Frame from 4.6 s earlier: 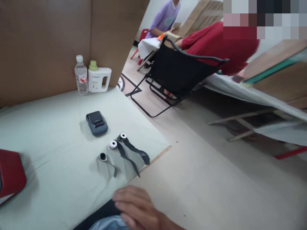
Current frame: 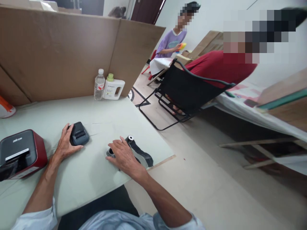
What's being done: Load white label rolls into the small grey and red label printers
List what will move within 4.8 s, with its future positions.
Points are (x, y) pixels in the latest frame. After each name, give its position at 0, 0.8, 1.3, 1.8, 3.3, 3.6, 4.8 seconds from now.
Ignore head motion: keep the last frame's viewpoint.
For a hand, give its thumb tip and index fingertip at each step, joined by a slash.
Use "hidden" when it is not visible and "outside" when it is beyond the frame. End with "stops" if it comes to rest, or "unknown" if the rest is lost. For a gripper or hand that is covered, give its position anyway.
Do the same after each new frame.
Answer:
left hand: (81, 145)/(73, 124) (81, 145)/(73, 124) (81, 146)/(73, 125) (80, 147)/(71, 126) (71, 137)/(71, 134) (75, 138)/(74, 135) (74, 137)/(76, 136)
right hand: (108, 155)/(108, 150) (114, 149)/(114, 150) (107, 151)/(105, 143) (81, 147)/(84, 131) (82, 144)/(83, 132) (82, 144)/(83, 133) (86, 140)/(83, 135)

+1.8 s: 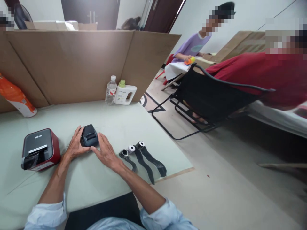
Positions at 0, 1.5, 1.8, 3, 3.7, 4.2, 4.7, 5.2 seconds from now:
left hand: (90, 147)/(84, 127) (83, 137)/(83, 134) (87, 138)/(86, 135) (86, 137)/(87, 136) (87, 134)/(87, 135) (88, 138)/(87, 130) stops
right hand: (92, 147)/(96, 132) (93, 144)/(94, 133) (93, 144)/(94, 134) (97, 141)/(95, 136) (96, 142)/(92, 137) stops

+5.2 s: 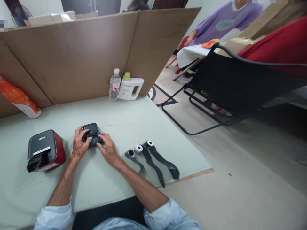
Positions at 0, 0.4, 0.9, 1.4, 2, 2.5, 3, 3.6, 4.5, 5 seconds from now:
left hand: (90, 137)/(89, 130) (89, 134)/(91, 133) (89, 136)/(90, 133) (82, 137)/(85, 132) (82, 135)/(85, 135) (83, 133)/(83, 129) (84, 134)/(84, 126) stops

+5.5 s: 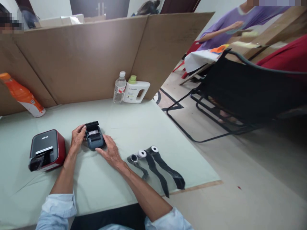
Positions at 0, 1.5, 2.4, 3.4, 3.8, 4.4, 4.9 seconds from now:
small grey label printer: (94, 137) (95, 136) (95, 136) (97, 131) stops
small white label roll: (94, 132) (94, 132) (94, 131) (98, 155) (123, 174) (136, 166) (135, 158)
left hand: (87, 126)/(86, 125) (93, 136)/(94, 134) (91, 134)/(94, 133) (97, 155)/(95, 149) (122, 176)/(121, 173) (135, 168)/(141, 166) (130, 159)/(139, 157)
right hand: (96, 148)/(100, 134) (96, 147)/(100, 133) (96, 146)/(100, 133) (99, 161)/(102, 162) (124, 177)/(122, 176) (155, 183)/(150, 182) (149, 181)/(143, 181)

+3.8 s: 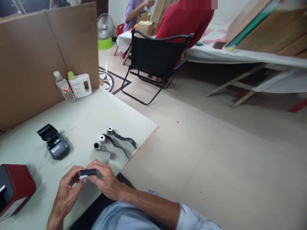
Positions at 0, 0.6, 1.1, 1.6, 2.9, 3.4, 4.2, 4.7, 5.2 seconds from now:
thin label roll with black core: (97, 147) (97, 147) (97, 147) (97, 147) (97, 147) (97, 147) (97, 148) (96, 146) (80, 146)
small white label roll: (87, 174) (93, 160) (93, 153) (87, 155) (92, 157) stops
left hand: (87, 176)/(87, 173) (94, 162)/(97, 157) (91, 155)/(97, 150) (86, 158)/(92, 155) (83, 158)/(91, 149) (92, 151)/(96, 147) (96, 150)/(99, 143) (95, 148)/(99, 145) (82, 149)/(84, 144)
right hand: (88, 176)/(87, 175) (112, 164)/(108, 167) (110, 165)/(107, 168) (112, 160)/(110, 151) (123, 146)/(120, 147) (123, 150)/(121, 151) (110, 159)/(109, 154) (112, 156)/(107, 156) (100, 146)/(97, 147)

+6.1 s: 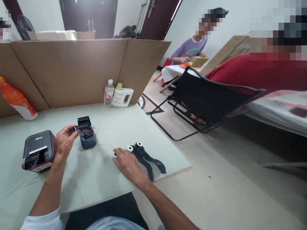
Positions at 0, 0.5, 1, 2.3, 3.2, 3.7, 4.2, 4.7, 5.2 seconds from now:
thin label roll with black core: (81, 128) (84, 127) (88, 133) (88, 133) (88, 132) (88, 132) (86, 133) hidden hidden
left hand: (80, 131)/(77, 126) (82, 130)/(81, 125) (83, 135)/(85, 130) (85, 133)/(89, 134) (87, 134)/(89, 138) (88, 134)/(90, 136) (80, 125)/(77, 119) (81, 133)/(82, 128) (81, 138)/(83, 132)
right hand: (116, 159)/(114, 157) (88, 154)/(91, 139) (95, 142)/(92, 129) (90, 142)/(86, 140) (90, 142)/(85, 140) (89, 141)/(86, 141) (89, 142)/(85, 140) (85, 139)/(85, 138) (87, 141)/(85, 139)

